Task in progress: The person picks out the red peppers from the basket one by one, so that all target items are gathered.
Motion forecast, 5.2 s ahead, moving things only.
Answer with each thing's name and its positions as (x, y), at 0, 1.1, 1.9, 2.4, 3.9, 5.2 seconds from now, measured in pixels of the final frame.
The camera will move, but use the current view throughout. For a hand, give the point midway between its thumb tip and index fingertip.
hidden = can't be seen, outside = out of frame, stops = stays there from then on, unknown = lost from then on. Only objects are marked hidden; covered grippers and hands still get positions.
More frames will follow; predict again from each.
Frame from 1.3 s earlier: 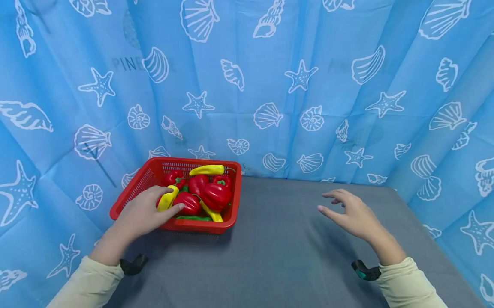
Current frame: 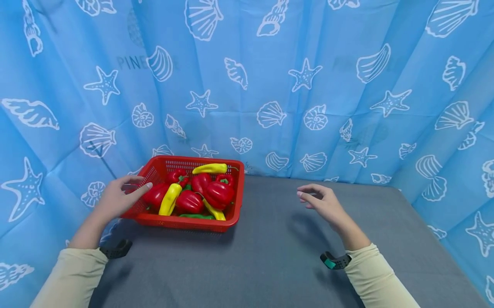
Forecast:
red plastic basket: (185, 193) (185, 193) (186, 193) (186, 193) (212, 197) (257, 200)
left hand: (152, 184) (138, 175) (140, 181) (140, 181) (165, 190) (208, 188)
right hand: (303, 191) (258, 188) (246, 186) (246, 186) (273, 189) (316, 193)

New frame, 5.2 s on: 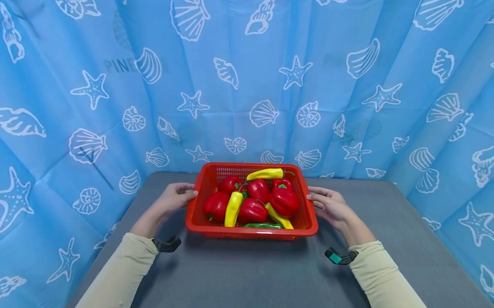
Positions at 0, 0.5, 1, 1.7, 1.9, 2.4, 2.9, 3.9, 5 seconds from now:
red plastic basket: (252, 200) (265, 201) (271, 200) stops
left hand: (202, 190) (213, 190) (219, 189) (219, 189) (219, 190) (220, 190) (221, 192) (237, 200) unknown
right hand: (311, 190) (324, 191) (330, 191) (330, 191) (330, 191) (334, 190) (335, 190) (326, 191) (324, 193)

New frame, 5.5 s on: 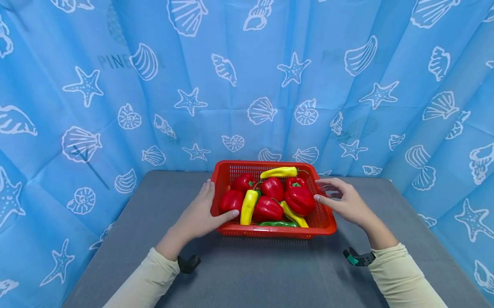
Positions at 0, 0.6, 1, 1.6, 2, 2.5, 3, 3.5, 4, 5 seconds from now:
red bell pepper: (299, 200) (299, 200) (299, 200) (299, 200) (299, 199) (299, 198) (299, 199) (299, 191) (324, 176) (364, 186)
left hand: (233, 196) (217, 182) stops
right hand: (321, 191) (323, 189) (318, 188) (309, 192) (308, 194) (305, 195) (303, 196) (309, 187) (334, 172) (374, 181)

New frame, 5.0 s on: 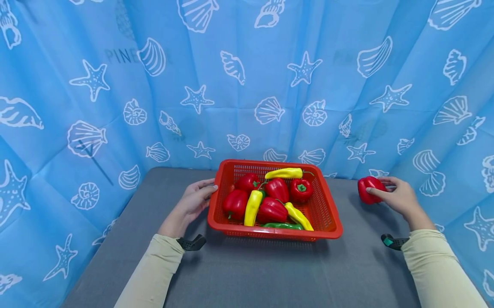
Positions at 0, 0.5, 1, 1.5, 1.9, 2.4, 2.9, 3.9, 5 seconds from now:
red bell pepper: (371, 190) (377, 197) (375, 198) (371, 197) (369, 197) stops
right hand: (381, 186) (386, 191) (383, 192) (381, 190) (379, 190) (379, 191) (366, 178) (303, 188) (277, 210)

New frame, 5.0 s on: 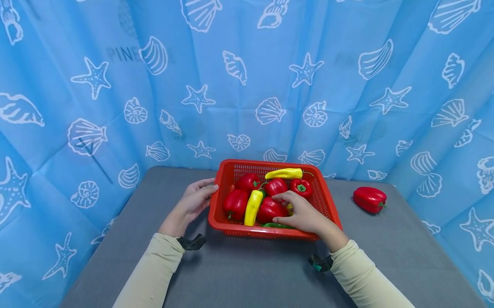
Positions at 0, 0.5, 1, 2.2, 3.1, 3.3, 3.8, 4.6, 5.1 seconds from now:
red bell pepper: (272, 210) (272, 210) (272, 210) (282, 190) (361, 193) (378, 200) (400, 222) (404, 237) (404, 238)
right hand: (278, 210) (278, 210) (278, 209) (294, 186) (376, 188) (389, 197) (420, 219) (423, 235) (423, 236)

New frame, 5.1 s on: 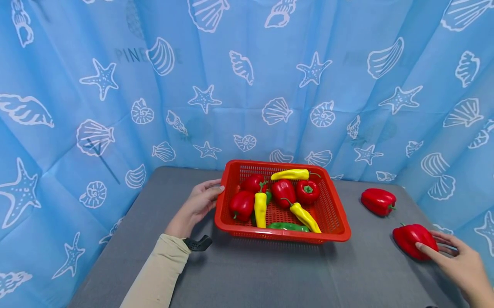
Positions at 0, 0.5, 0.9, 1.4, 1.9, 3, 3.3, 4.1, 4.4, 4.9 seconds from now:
right hand: (435, 240) (435, 240) (435, 231) (405, 196) (351, 160) (273, 162) (263, 168) (258, 177) stops

